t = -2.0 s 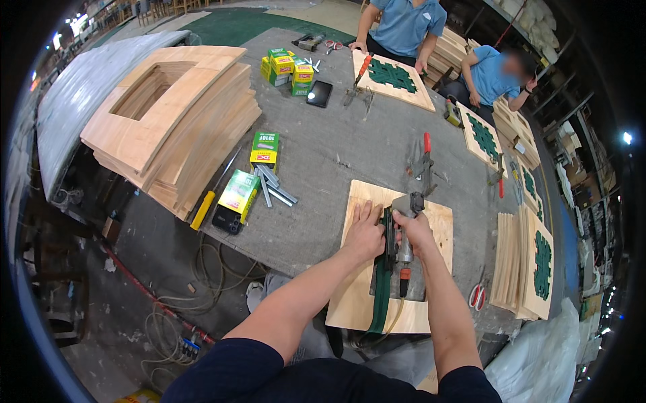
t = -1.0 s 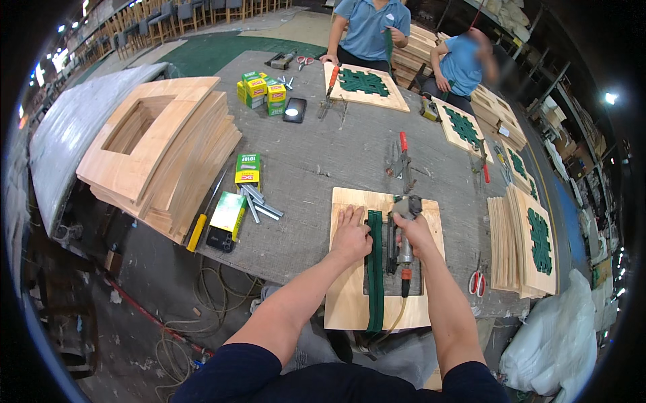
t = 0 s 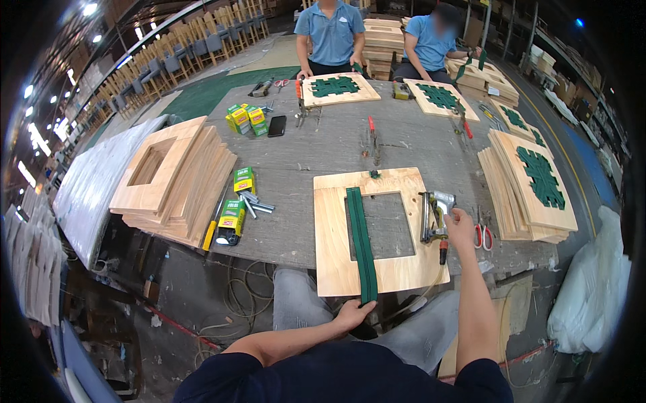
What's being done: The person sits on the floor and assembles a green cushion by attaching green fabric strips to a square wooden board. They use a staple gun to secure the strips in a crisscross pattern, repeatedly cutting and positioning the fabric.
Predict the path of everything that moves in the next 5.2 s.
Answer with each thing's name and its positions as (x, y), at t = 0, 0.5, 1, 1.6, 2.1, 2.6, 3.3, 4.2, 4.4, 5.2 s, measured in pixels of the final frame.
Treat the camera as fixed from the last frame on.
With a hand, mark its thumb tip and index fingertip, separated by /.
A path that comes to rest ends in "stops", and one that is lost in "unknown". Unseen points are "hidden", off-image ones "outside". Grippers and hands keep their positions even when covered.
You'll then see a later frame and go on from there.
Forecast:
pneumatic staple gun: (437, 214) (432, 215) (432, 215) (432, 215) (432, 215) (432, 215) (432, 215) (432, 215) (438, 216) (390, 282)
green webbing strip: (361, 245) (359, 262) (357, 248) (359, 248) (358, 250) (358, 251) (357, 243) (350, 244) (360, 242) (358, 241)
left hand: (375, 303)/(371, 307) (377, 346)/(384, 351) (346, 296)/(360, 271) (352, 296)/(372, 275) (350, 297)/(372, 280) (349, 296)/(371, 282) (359, 322)/(353, 306) (353, 299)/(358, 284) (369, 295)/(367, 281) (369, 288)/(370, 276)
right hand: (445, 217)/(451, 213) (365, 256)/(350, 265) (363, 284)/(358, 290) (366, 300)/(362, 309) (365, 304)/(361, 314) (364, 309)/(361, 318) (361, 306)/(365, 309) (431, 227)/(436, 223) (435, 217)/(442, 217) (382, 281)/(386, 280)

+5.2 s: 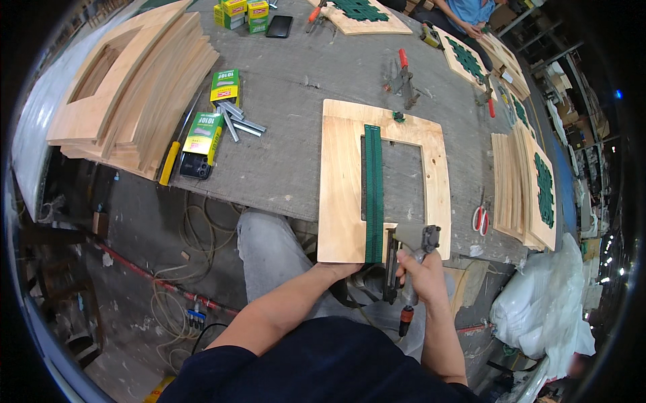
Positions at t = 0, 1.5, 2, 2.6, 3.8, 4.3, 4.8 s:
pneumatic staple gun: (410, 258) (406, 265) (412, 269) (403, 262) (450, 238) (461, 238) (461, 238)
red-handled scissors: (480, 215) (480, 215) (480, 215) (480, 215) (480, 215) (480, 213) (494, 213)
green webbing strip: (374, 194) (373, 191) (374, 191) (371, 187) (373, 183) (376, 182) (382, 180)
left hand: (370, 247)/(370, 232) (375, 259)/(373, 251) (376, 208)/(378, 220) (376, 194)/(378, 209) (373, 223)/(369, 229) (373, 240)/(367, 232) (368, 213)/(373, 222)
right hand: (399, 253)/(400, 250) (394, 253)/(398, 249) (396, 253)/(397, 247) (384, 246)/(387, 244) (443, 214)/(438, 222) (483, 210)/(486, 212) (492, 207)/(504, 198)

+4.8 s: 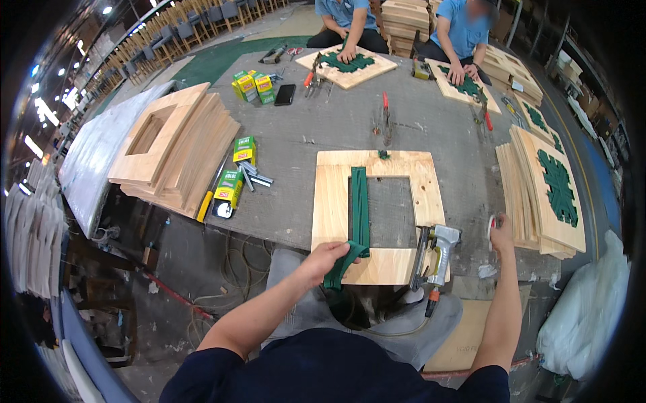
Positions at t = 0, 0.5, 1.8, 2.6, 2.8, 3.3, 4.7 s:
pneumatic staple gun: (437, 254) (437, 254) (437, 254) (458, 232) stops
red-handled scissors: (493, 226) (395, 257) (468, 245) (473, 249) (475, 250) stops
square wooden board with cutout: (380, 215) (380, 215) (374, 217) (364, 214) (366, 215) (371, 218) (371, 218)
long green webbing strip: hidden hidden (333, 310) (324, 288) (317, 297) (378, 237) (297, 148)
left hand: (348, 243)/(357, 251) (348, 230)/(352, 241) (333, 286)/(342, 292) (314, 267)/(323, 272) (315, 273)/(322, 277) (388, 223)/(381, 178) outside
right hand: (489, 221)/(502, 208) (398, 272)/(400, 250) (467, 246)/(475, 243) (460, 228)/(471, 230) (463, 230)/(473, 230) (399, 253)/(368, 242) (338, 310)/(345, 298)

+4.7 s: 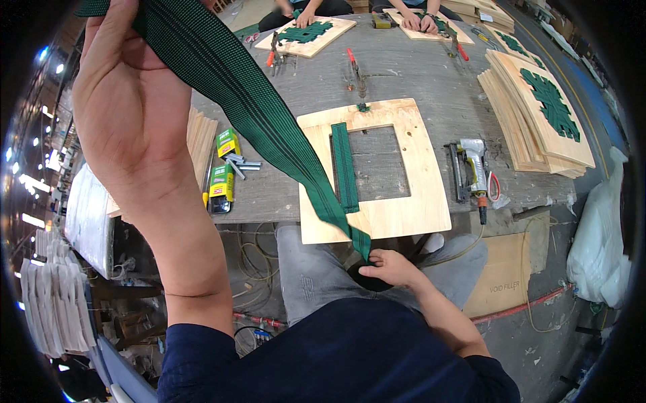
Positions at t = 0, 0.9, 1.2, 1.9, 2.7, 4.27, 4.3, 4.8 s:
long green webbing strip: (257, 116) (306, 190) (322, 169) (380, 212) (382, 229) (391, 188) (396, 186) (388, 183)
left hand: outside (220, 146)/(226, 104) (309, 123)/(327, 108) (388, 205)/(401, 210) (382, 219)/(382, 218) (387, 167)/(379, 153) (388, 165)/(380, 149) (382, 144)/(376, 125)
right hand: (360, 271)/(367, 257) (402, 279)/(393, 275) (391, 255)/(393, 227) (406, 210)/(398, 199) (396, 222)/(395, 216) (395, 143)/(396, 141) (396, 136)/(396, 134) (382, 124)/(383, 121)

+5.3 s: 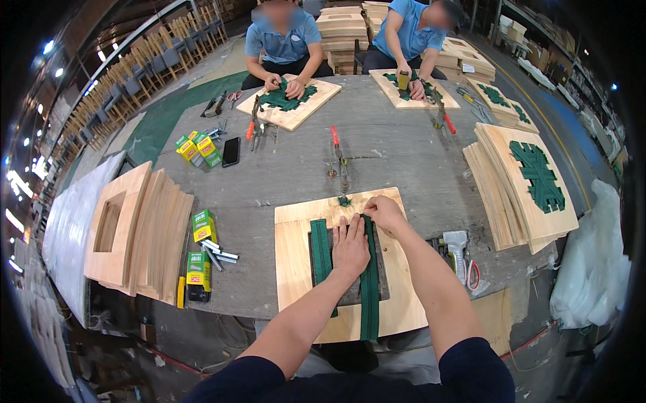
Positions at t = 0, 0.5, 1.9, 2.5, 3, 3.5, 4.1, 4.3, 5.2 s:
pneumatic staple gun: (455, 253) (453, 258) (385, 230) (386, 229) (382, 229) (377, 230) (384, 229) (385, 227) (450, 237)
left hand: (366, 236)/(361, 217) (369, 235)/(363, 215) (368, 237)/(363, 215) (368, 237)/(363, 215) (363, 238)/(362, 225) (364, 238)/(364, 231) (363, 238)/(363, 231) (363, 239)/(362, 232) (366, 232)/(355, 219)
right hand: (366, 212)/(367, 209) (458, 254)/(467, 253) (371, 210)/(377, 212) (370, 212)/(375, 212) (366, 212)/(371, 214) (362, 216)/(368, 214) (367, 217)/(373, 214) (370, 216)/(376, 213) (448, 224)/(451, 228)

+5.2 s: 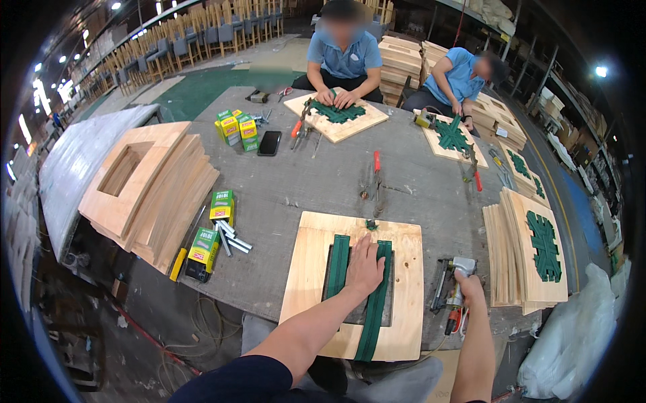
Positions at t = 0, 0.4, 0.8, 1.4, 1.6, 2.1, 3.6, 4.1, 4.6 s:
long green webbing strip: (376, 299) (368, 298) (365, 297) (379, 298) (379, 297) (376, 295) (381, 315) stops
left hand: (383, 258)/(376, 243) (377, 261)/(374, 243) (377, 274)/(361, 254) (377, 312)/(374, 318) (383, 310)/(375, 307) (381, 305)/(366, 290) (345, 394)/(348, 384) (358, 356)/(382, 340) (359, 354)/(384, 343)
right hand: (455, 271)/(456, 276) (444, 344)/(447, 337) (424, 356)/(429, 352) (433, 374)/(437, 370) (439, 379)/(441, 377) (426, 363)/(428, 364) (377, 359)/(365, 365) (372, 359)/(362, 368) (368, 368)/(359, 377)

